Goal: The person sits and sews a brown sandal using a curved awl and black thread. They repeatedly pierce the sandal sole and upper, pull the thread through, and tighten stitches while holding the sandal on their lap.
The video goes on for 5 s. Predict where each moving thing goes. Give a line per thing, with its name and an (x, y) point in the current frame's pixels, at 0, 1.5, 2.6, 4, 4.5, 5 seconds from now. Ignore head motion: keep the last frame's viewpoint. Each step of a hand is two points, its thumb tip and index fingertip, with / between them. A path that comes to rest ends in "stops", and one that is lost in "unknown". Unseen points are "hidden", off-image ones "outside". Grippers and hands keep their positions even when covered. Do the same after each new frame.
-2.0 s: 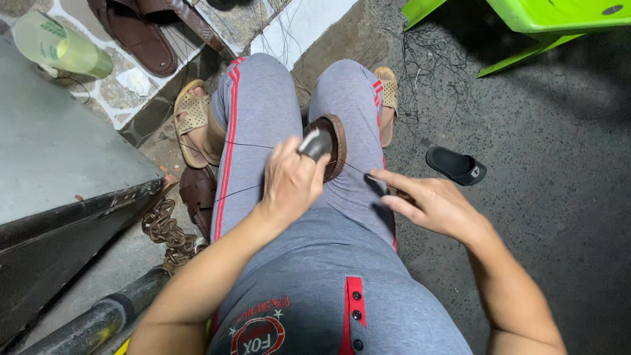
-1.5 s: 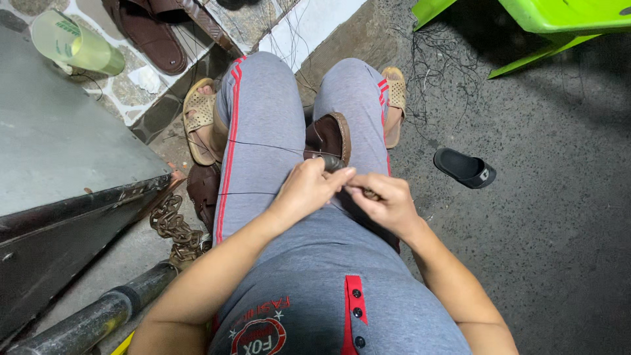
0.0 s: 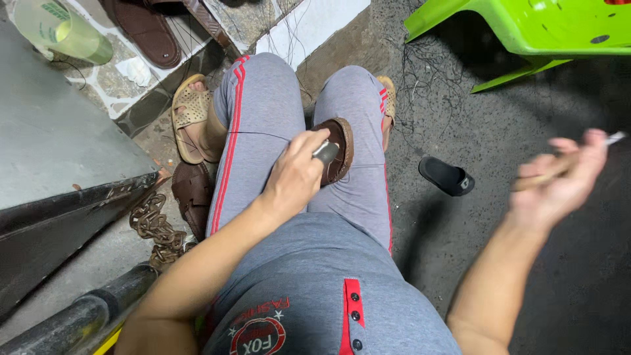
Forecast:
wooden-handled awl: (562, 170) (397, 180) (377, 168) (372, 164) (370, 167) (388, 181)
black thread: (271, 135) (288, 144) (247, 142) (256, 156) (257, 150) (263, 141)
left hand: (316, 162)/(325, 149) (214, 117)/(241, 114) (351, 146)/(334, 126) (329, 186)/(328, 183) (329, 167)/(330, 159) (328, 144)/(331, 146)
right hand: (592, 146)/(593, 137) (398, 174)/(387, 151) (381, 176)/(357, 156) (372, 169)/(359, 163) (373, 174)/(356, 161) (406, 193)/(384, 172)

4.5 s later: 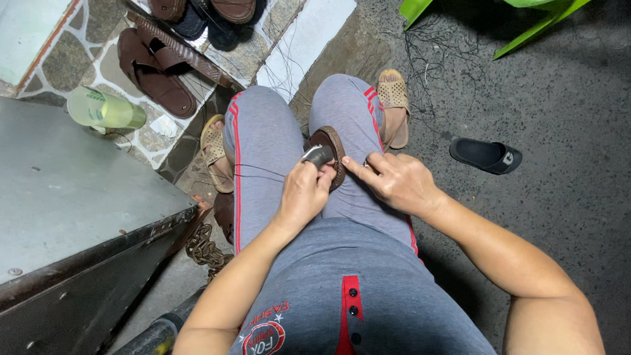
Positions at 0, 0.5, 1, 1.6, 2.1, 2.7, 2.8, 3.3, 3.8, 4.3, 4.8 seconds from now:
brown sandal: (326, 155) (330, 161) (326, 152) (326, 152) (326, 152) (327, 153) (330, 155) (304, 161) (304, 161) (304, 161) (318, 160)
wooden-handled awl: (366, 165) (384, 175) (372, 185) (349, 177) (352, 183) (486, 156) (396, 163) (379, 157) (387, 150) (374, 165) (374, 159)
black thread: (261, 171) (257, 163) (271, 165) (269, 164) (271, 163) (368, 156) (362, 158) (363, 143) (355, 156) (282, 170) (258, 166)
left hand: (331, 173)/(330, 165) (319, 152)/(323, 153) (344, 176)/(341, 178) (330, 170)/(334, 179) (329, 171)/(334, 177) (325, 170)/(327, 161) (326, 171)/(327, 170) (314, 86)/(321, 94) (337, 131)/(342, 135) (202, 169)/(184, 177) (339, 143)/(325, 138)
right hand: (370, 171)/(350, 162) (403, 183)/(380, 167) (350, 187)/(348, 183) (357, 189)/(350, 175) (359, 193)/(356, 185) (503, 97)/(503, 86) (382, 157)/(378, 136) (359, 167)/(359, 165) (365, 161)/(362, 157) (377, 178)/(355, 154) (376, 168)/(350, 155)

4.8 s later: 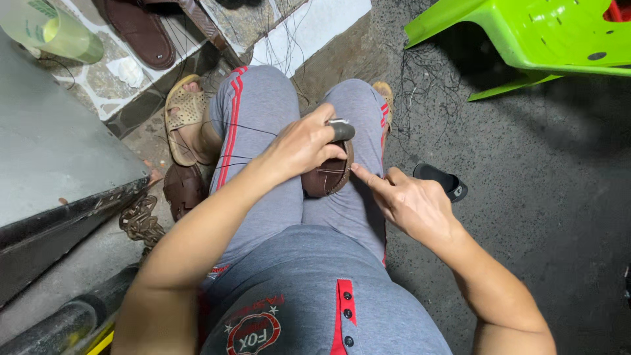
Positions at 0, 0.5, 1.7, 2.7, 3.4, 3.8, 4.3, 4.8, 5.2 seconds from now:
brown sandal: (328, 170) (324, 166) (336, 175) (333, 172) (337, 180) (333, 173) (331, 170) (337, 177) (333, 174)
wooden-handled awl: (380, 179) (374, 176) (373, 194) (368, 192) (393, 205) (385, 210) (356, 202) (597, 205) (371, 197)
black thread: (246, 156) (246, 156) (260, 168) (263, 169) (256, 169) (262, 181) (262, 181) (392, 168) (362, 182)
left hand: (344, 153)/(330, 143) (353, 155)/(335, 140) (342, 187)/(342, 185) (337, 186)/(335, 188) (337, 171)/(324, 176) (336, 197)/(328, 196) (333, 194)/(331, 199) (332, 188)/(334, 177) (337, 188)/(339, 191)
right hand: (379, 188)/(355, 170) (374, 182)/(351, 170) (375, 197)/(357, 189) (370, 198)/(350, 185) (403, 219)/(387, 197) (359, 209)/(359, 204) (363, 217)/(357, 202) (627, 178)/(616, 169) (359, 197)/(360, 187)

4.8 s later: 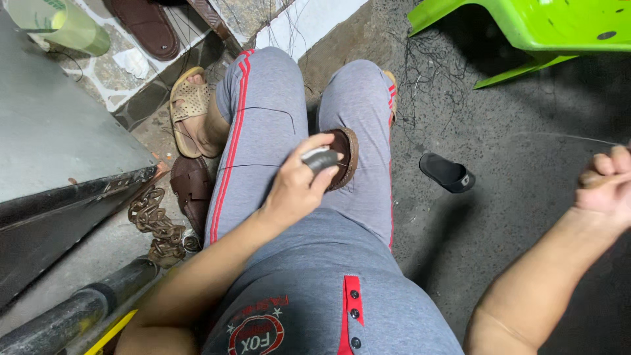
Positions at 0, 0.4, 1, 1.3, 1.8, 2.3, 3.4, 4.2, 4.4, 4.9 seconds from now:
wooden-handled awl: (606, 180) (373, 178) (377, 165) (409, 169) (380, 178) (383, 174) (376, 170) (375, 172) (376, 171) (399, 187)
black thread: (394, 152) (364, 164) (344, 135) (276, 141) (272, 153) (248, 147) (274, 151) (259, 148) (262, 150) (255, 150)
left hand: (333, 168)/(335, 157) (338, 170)/(340, 173) (359, 55)/(363, 69) (347, 185)/(354, 180) (186, 124)/(164, 120) (348, 154)/(337, 137) (240, 100)/(231, 116) (343, 166)/(344, 167) (335, 173)/(332, 175) (334, 150)/(331, 145)
right hand: outside/(625, 142) (361, 179)/(362, 169) (355, 172)/(356, 170) (391, 175)/(387, 163) (380, 190)/(365, 167) (382, 181)/(359, 165) (374, 175)/(361, 169) (378, 177)/(360, 167) (379, 179)/(359, 165) (415, 207)/(393, 180)

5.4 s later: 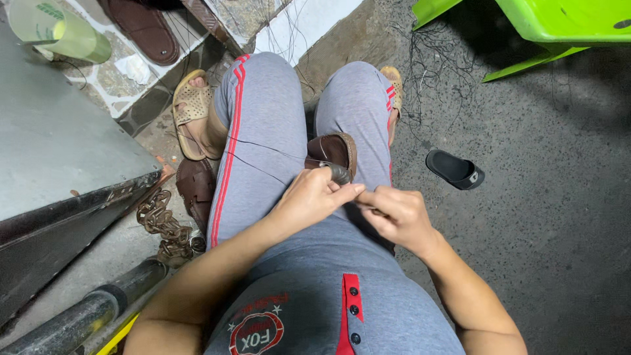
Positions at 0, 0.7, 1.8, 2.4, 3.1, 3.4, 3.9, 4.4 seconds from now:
brown sandal: (332, 155) (332, 155) (332, 155) (332, 155) (330, 168) (331, 167) (334, 162) (335, 162)
wooden-handled awl: (371, 206) hidden (375, 159) (390, 180) (386, 173) (384, 170) (371, 167) (377, 170)
black thread: (271, 151) (362, 166) (354, 130) (279, 146) (240, 144) (240, 144) (248, 149) (254, 156)
left hand: (349, 188)/(343, 190) (334, 178)/(334, 179) (353, 45)/(362, 52) (181, 97)/(194, 102) (347, 155)/(340, 134) (355, 153)/(343, 136) (327, 181)/(316, 180) (341, 165)/(341, 165)
right hand: (361, 205)/(356, 202) (504, 151)/(497, 130) (355, 170)/(356, 168) (395, 184)/(381, 164) (388, 185)/(363, 165) (387, 183)/(364, 166) (374, 173)/(362, 166) (380, 177)/(359, 166)

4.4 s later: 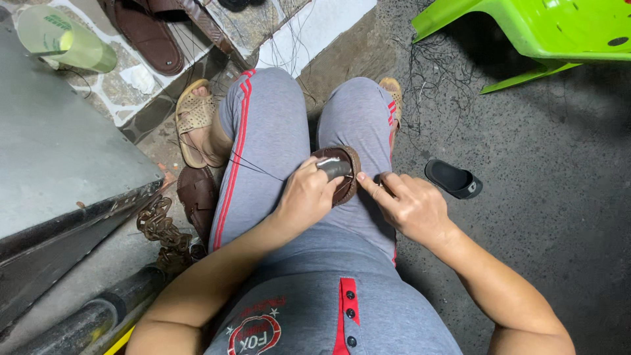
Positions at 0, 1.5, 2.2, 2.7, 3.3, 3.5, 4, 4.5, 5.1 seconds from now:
brown sandal: (337, 174) (335, 168) (340, 175) (331, 175) (331, 175) (330, 178) (340, 194) (335, 191) (335, 191)
wooden-handled awl: (379, 182) (369, 196) (380, 185) (387, 177) (380, 172) (368, 161) (380, 203) (386, 213) (412, 230)
black thread: (258, 169) (268, 169) (378, 180) (284, 139) (327, 147) (320, 147) (236, 178) (266, 212) (286, 165)
left hand: (343, 177)/(343, 177) (345, 189)/(345, 198) (343, 185)/(342, 173) (326, 164)/(329, 164) (343, 49)/(340, 77) (329, 59)/(331, 85) (345, 188)/(311, 194) (211, 213)/(190, 219) (243, 120)/(247, 121)
right hand: (381, 189)/(361, 178) (375, 207)/(371, 196) (528, 128)/(524, 115) (366, 185)/(365, 181) (355, 180)/(357, 184) (346, 172)/(354, 148) (356, 201)/(360, 173) (364, 226)/(367, 206) (395, 226)/(388, 201)

